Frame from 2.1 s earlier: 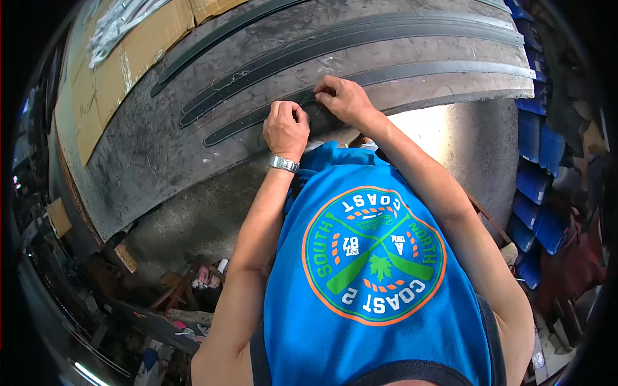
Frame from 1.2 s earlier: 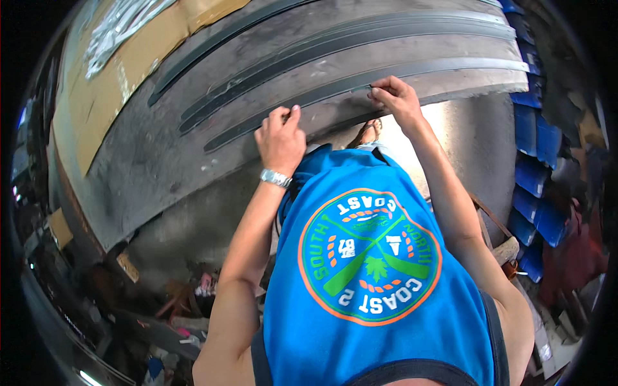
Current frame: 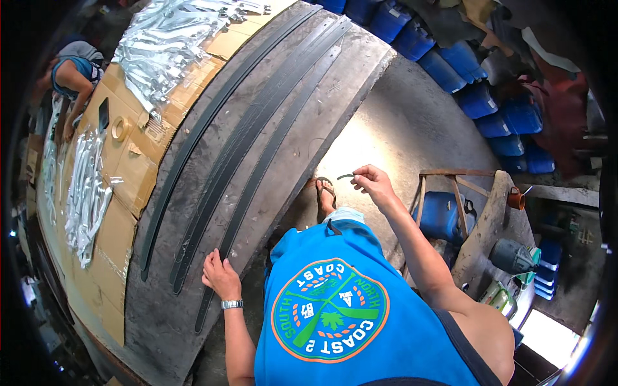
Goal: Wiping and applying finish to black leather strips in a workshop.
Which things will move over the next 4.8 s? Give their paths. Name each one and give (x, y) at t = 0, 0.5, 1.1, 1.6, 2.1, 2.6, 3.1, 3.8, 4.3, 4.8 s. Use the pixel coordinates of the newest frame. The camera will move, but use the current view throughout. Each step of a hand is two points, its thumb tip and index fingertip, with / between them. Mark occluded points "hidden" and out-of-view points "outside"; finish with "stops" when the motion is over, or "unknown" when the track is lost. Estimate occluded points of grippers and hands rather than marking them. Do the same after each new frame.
black leather belt strip: (263, 166) (257, 178) (244, 203) (248, 195) (248, 193) (248, 193) (248, 193) (256, 180) (256, 178) (256, 184)
small green hand tool: (347, 176) (347, 169) (354, 142) (328, 137) (295, 141) (294, 143) (293, 143) (364, 127) (362, 131) (355, 125)
left hand: (226, 261)/(215, 251) (224, 254)/(216, 242) (281, 170)/(275, 157) (287, 149)/(285, 147) (286, 151)/(283, 149) (287, 151)/(283, 148) (284, 151)/(281, 148) (309, 134)/(303, 122) (307, 112)/(305, 106) (313, 118)/(310, 117)
right hand: (356, 177)/(354, 174) (356, 170)/(354, 168) (364, 143)/(362, 139) (337, 134)/(334, 133) (301, 136)/(300, 134) (302, 138)/(301, 134) (299, 137)/(298, 135) (374, 127)/(372, 126) (372, 132)/(369, 131) (364, 125)/(361, 124)

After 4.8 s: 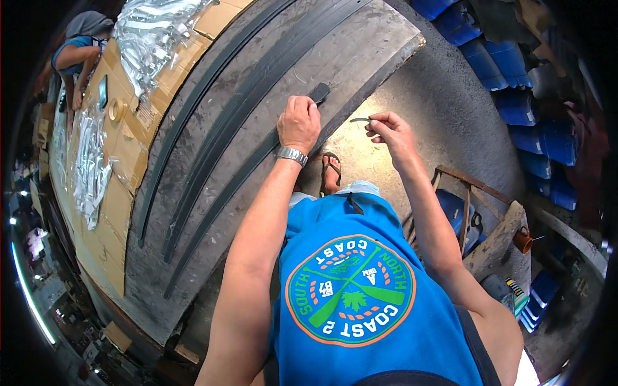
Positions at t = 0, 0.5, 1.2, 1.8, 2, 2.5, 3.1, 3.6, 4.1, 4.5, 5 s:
small green hand tool: (361, 120) (325, 94) (321, 99) (320, 98) (319, 99) (342, 84) (337, 86) (336, 86) (336, 84) (330, 81) (328, 81)
left hand: (313, 106)/(310, 104) (312, 118)/(310, 114) (312, 118)/(310, 113) (310, 119)/(308, 115) (309, 119)/(308, 115) (319, 151)/(315, 149) (335, 190)/(332, 190) (336, 201)/(339, 194) (316, 143)/(318, 131) (306, 137)/(303, 115) (306, 135)/(302, 115)
right hand: (372, 122)/(370, 119) (335, 91)/(332, 89) (329, 95)/(330, 91) (329, 95)/(327, 92) (329, 96)/(328, 93) (352, 83)/(350, 81) (346, 86)/(344, 82) (345, 84)/(342, 83) (346, 84)/(343, 81) (340, 79)/(337, 77) (339, 78)/(336, 76)

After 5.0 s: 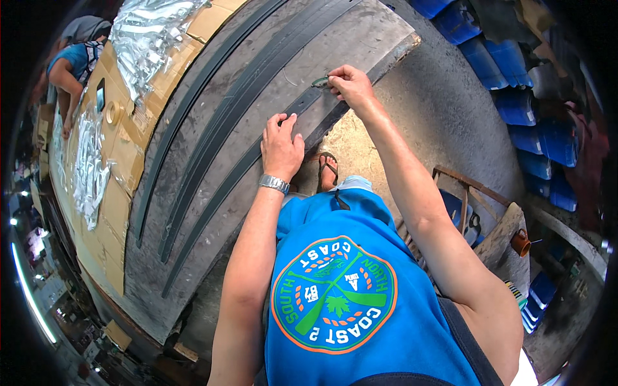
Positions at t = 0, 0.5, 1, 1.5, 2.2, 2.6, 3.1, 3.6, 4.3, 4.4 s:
black leather belt strip: (231, 179) (230, 180) hidden hidden (232, 178) (229, 188) (217, 188) stops
small green hand tool: (321, 82) (320, 82) (319, 82) (319, 82) (325, 69) (329, 70) (333, 69) (332, 73) (314, 83) (313, 83)
right hand: (331, 79)/(329, 77) (331, 80)/(328, 77) (330, 80)/(327, 77) (329, 80)/(326, 77) (337, 72)/(335, 70) (340, 71)/(337, 69) (345, 71)/(344, 68) (344, 74)/(342, 72) (324, 80)/(321, 78) (323, 80)/(321, 78)

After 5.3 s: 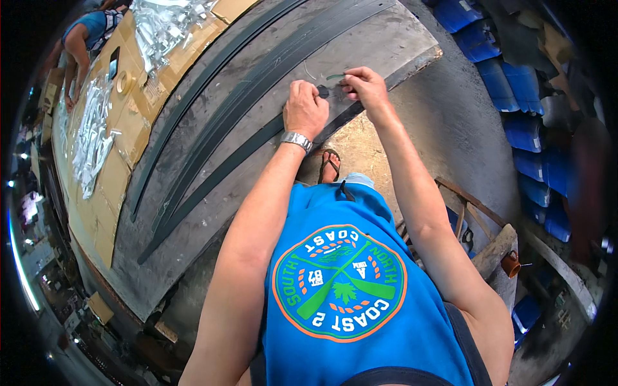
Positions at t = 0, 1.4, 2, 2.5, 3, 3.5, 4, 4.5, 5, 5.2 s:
small green hand tool: (336, 76) (344, 85) (339, 87) (336, 89) (336, 90) (342, 84) (328, 84) (337, 74) (365, 77) (353, 81)
left hand: (320, 96)/(315, 89) (321, 90)/(319, 87) (323, 97)/(323, 89) (322, 96)/(321, 95) (322, 96)/(321, 96) (298, 89)/(297, 85) (312, 94)/(308, 84) (313, 101)/(319, 88) (313, 98)/(306, 85) (308, 90)/(304, 84)
right hand: (346, 77)/(344, 75) (354, 85)/(352, 83) (350, 86)/(348, 84) (345, 88)/(344, 85) (345, 89)/(344, 86) (352, 84)/(350, 81) (337, 81)/(335, 79) (349, 75)/(347, 72) (376, 81)/(375, 78) (366, 83)/(364, 80)

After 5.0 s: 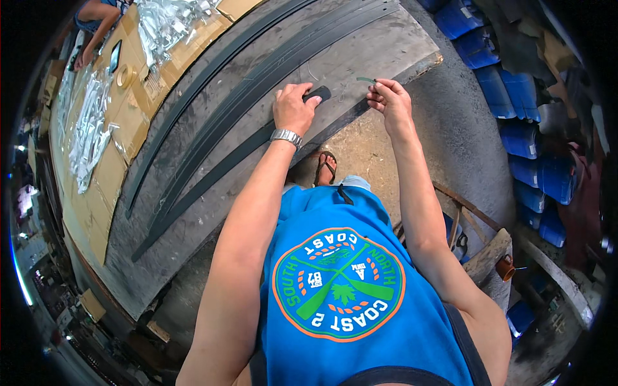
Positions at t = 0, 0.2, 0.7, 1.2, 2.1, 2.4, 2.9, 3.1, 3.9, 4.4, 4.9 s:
small green hand tool: (367, 80) (355, 84) (315, 92) (315, 93) (337, 81) (316, 86) (279, 112) (276, 118) (275, 118) (275, 117) (284, 99)
left hand: (315, 99)/(308, 86) (310, 92)/(306, 85) (292, 89)/(293, 87) (293, 88)/(293, 86) (305, 93)/(307, 87) (252, 105)/(248, 98) (267, 128)/(264, 124) (266, 127)/(263, 127) (266, 127)/(263, 126) (259, 128)/(255, 127) (264, 139)/(268, 124)
right hand: (378, 84)/(377, 81) (368, 87)/(366, 84) (324, 89)/(322, 87) (324, 89)/(322, 87) (348, 82)/(347, 79) (327, 85)/(325, 82) (287, 107)/(286, 105) (284, 113)/(284, 108) (283, 113)/(283, 108) (283, 113)/(283, 108) (295, 96)/(293, 94)

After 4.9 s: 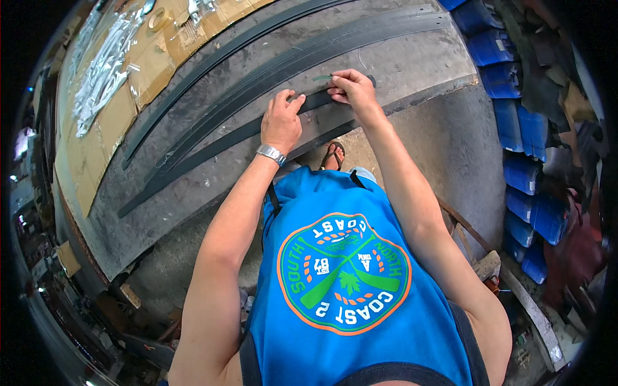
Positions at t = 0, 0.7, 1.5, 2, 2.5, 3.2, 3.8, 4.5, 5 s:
black leather belt strip: (241, 133) (244, 131) (245, 131) (245, 131) (242, 131) (253, 127) (285, 118) (257, 132) (239, 144)
small green hand tool: (323, 77) (354, 77) (344, 82) (341, 84) (340, 79) (355, 72) (347, 69) (351, 71) (238, 132)
left hand: (293, 112)/(302, 98) (316, 91)/(310, 84) (332, 86)/(330, 85) (329, 86)/(326, 85) (312, 82)/(309, 76) (216, 154)/(200, 144) (289, 143)/(274, 122) (212, 169)/(197, 156) (216, 153)/(214, 149)
right hand: (335, 77)/(333, 75) (364, 76)/(362, 74) (356, 81)/(353, 79) (352, 82)/(349, 79) (352, 79)/(349, 77) (366, 72)/(364, 70) (357, 70)/(354, 68) (358, 72)/(356, 69) (245, 128)/(246, 125)

